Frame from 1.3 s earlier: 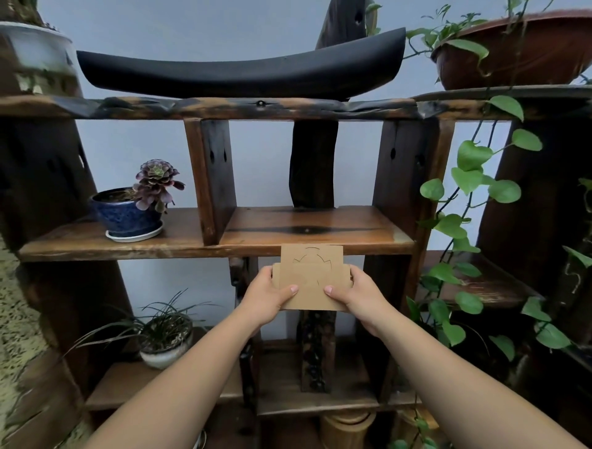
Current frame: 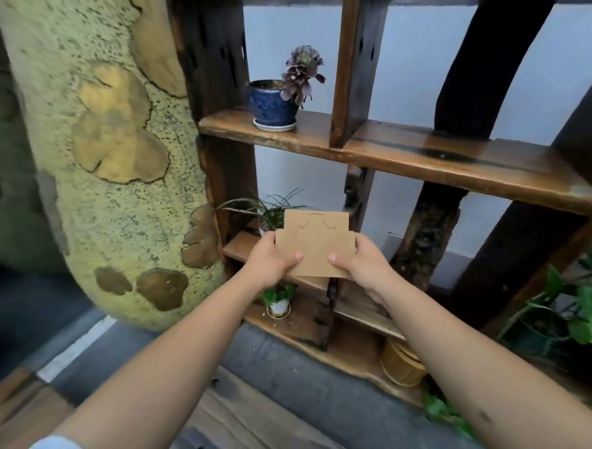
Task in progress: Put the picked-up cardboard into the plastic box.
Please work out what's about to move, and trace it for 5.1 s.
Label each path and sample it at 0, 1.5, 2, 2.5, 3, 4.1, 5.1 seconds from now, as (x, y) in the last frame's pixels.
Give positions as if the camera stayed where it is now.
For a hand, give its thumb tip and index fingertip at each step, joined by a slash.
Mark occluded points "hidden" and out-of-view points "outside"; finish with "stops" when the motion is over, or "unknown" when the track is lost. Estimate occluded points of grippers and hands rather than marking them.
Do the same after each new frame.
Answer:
stack of brown cardboard cards: (315, 243) outside hidden hidden hidden hidden hidden
left hand: (302, 253)/(286, 238) outside unknown
right hand: (327, 257)/(338, 240) outside outside unknown

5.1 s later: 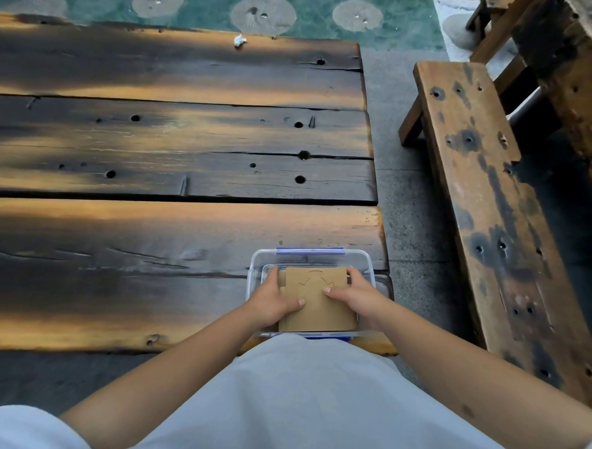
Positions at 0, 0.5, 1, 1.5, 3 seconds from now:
left hand: (305, 299)/(283, 269) (304, 303)/(300, 284) (309, 303)/(296, 287) (310, 303)/(298, 298) (294, 279)/(299, 294)
right hand: (321, 289)/(334, 272) (318, 298)/(325, 280) (313, 300)/(320, 283) (310, 291)/(321, 292) (337, 274)/(328, 288)

